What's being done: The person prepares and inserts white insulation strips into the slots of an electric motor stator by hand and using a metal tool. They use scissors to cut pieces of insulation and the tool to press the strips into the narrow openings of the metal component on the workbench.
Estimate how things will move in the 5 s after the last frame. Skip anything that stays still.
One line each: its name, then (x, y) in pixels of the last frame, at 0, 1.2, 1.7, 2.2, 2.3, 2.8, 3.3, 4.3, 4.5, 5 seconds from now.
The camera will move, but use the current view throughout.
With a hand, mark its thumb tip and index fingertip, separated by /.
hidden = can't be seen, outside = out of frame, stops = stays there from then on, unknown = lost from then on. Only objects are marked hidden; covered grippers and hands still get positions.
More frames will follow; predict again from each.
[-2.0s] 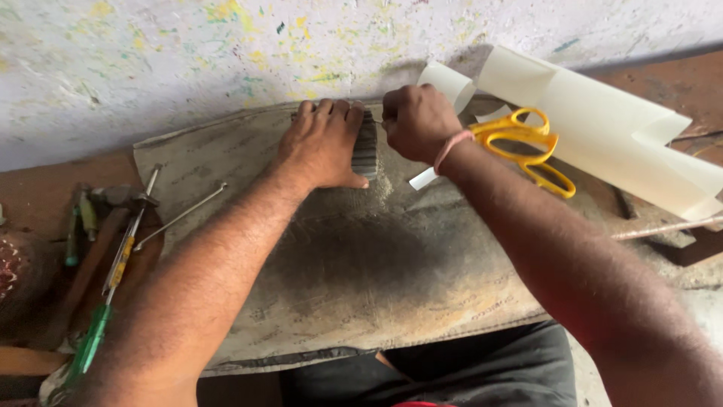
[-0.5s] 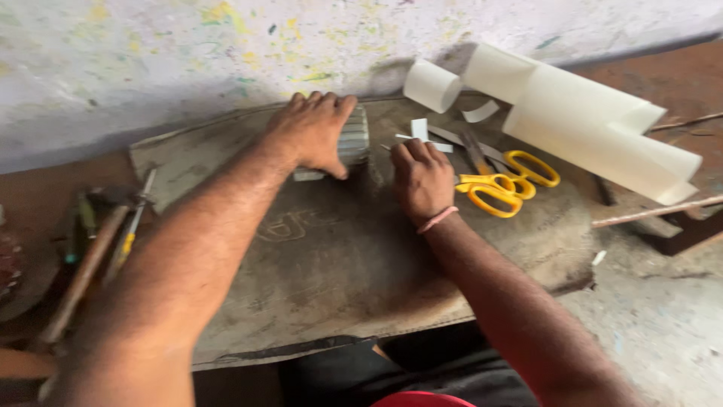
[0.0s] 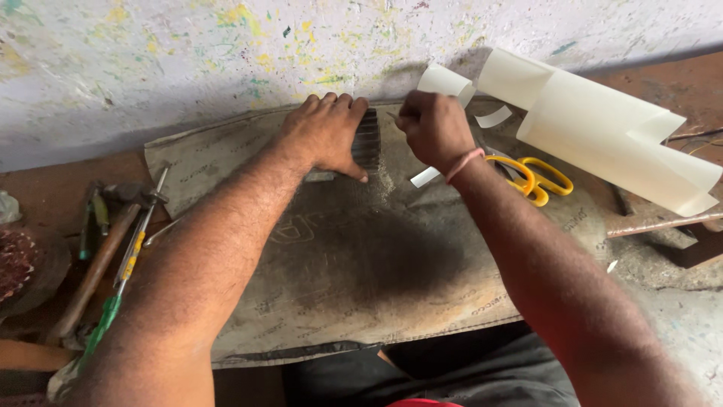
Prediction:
large yellow-handled scissors with dark blades: (503, 172) (517, 151) (494, 181) (471, 212) (472, 219) (596, 196) (591, 181) stops
flat metal blade with orange handle: (497, 167) (497, 167) (497, 167) (497, 167) (497, 167) (497, 167) (484, 150) (362, 122) (363, 129) (364, 111)
right hand: (400, 118)/(405, 116) (389, 113)/(396, 117) (395, 109)/(388, 117) (396, 163)/(394, 158) (394, 182)/(389, 173) (497, 170)/(504, 168) (487, 164)/(495, 156) (388, 165)/(392, 130) (388, 170)/(391, 133) (386, 165)/(392, 120)

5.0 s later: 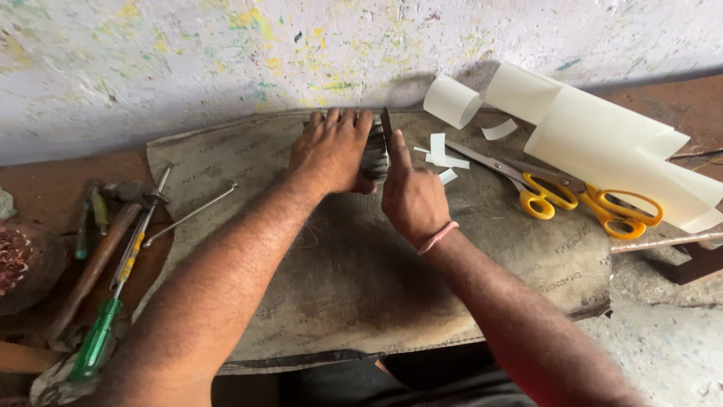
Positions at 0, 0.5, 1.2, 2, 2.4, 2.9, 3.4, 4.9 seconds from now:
ribbed metal motor stator: (356, 151) (354, 151) (352, 150) (356, 148) (358, 149) (353, 154) (351, 149) (381, 132)
flat metal blade with orange handle: (389, 132) (387, 141) (385, 128) (390, 162) (390, 149) (384, 123) (388, 120) (473, 160)
left hand: (368, 191)/(361, 111) (363, 189)/(359, 113) (366, 190)/(360, 117) (368, 187)/(364, 110) (370, 189)/(361, 115) (366, 193)/(362, 122) (365, 184)/(365, 116) (397, 183)/(396, 75)
right hand: (394, 178)/(402, 133) (395, 172)/(392, 130) (398, 156)/(392, 135) (397, 201)/(405, 149) (395, 192)/(405, 147) (394, 150)/(391, 124) (397, 140)/(392, 130) (471, 186)/(474, 159)

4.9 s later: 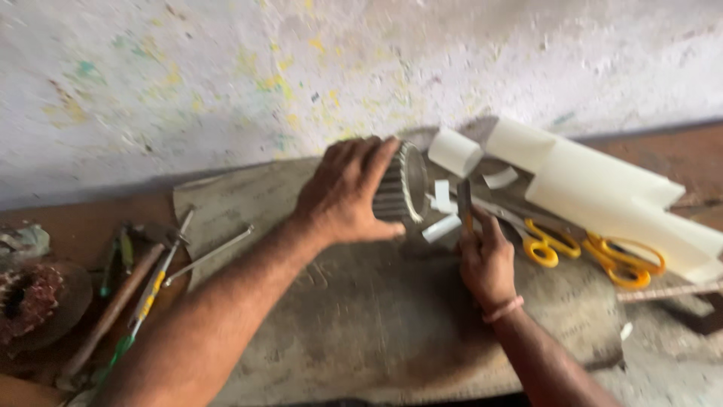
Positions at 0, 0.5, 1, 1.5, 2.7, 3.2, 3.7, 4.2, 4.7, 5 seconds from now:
ribbed metal motor stator: (382, 184) (387, 194) (362, 193) (356, 189) (348, 172) (347, 188) stops
flat metal blade with orange handle: (465, 209) (469, 208) (471, 205) (480, 205) (475, 201) stops
white insulation strip: (442, 227) (442, 227) (442, 227) (442, 227) (442, 227) (442, 227) (442, 227) (440, 227) (413, 241) (417, 285)
left hand: (397, 229)/(394, 138) (389, 241)/(401, 150) (330, 223)/(386, 183) (321, 208)/(320, 165) (319, 136)/(315, 136) (309, 158)/(312, 155) (316, 151)/(307, 154) (424, 233)/(416, 224) (407, 214)/(410, 213) (421, 259)/(420, 253)
right hand: (467, 232)/(469, 208) (470, 233)/(475, 211) (475, 234)/(476, 211) (488, 228)/(484, 207) (462, 233)/(461, 219) (459, 233)/(463, 223) (458, 233)/(462, 222) (465, 230)/(469, 220) (466, 228)/(469, 219) (455, 237)/(459, 226)

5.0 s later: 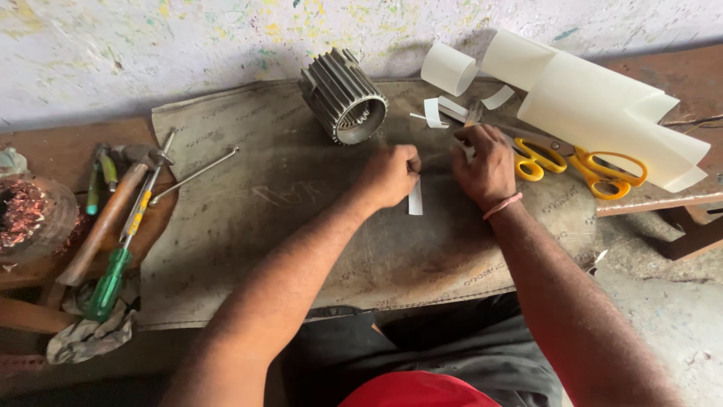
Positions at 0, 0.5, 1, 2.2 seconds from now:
white insulation strip: (415, 198) (400, 199) (426, 205) (417, 205)
left hand: (418, 174)/(418, 168) (403, 170)/(400, 153) (410, 179)/(407, 169) (410, 181)/(409, 162)
right hand: (454, 149)/(458, 137) (412, 196)/(420, 177) (420, 192)/(418, 177) (417, 191)/(412, 180)

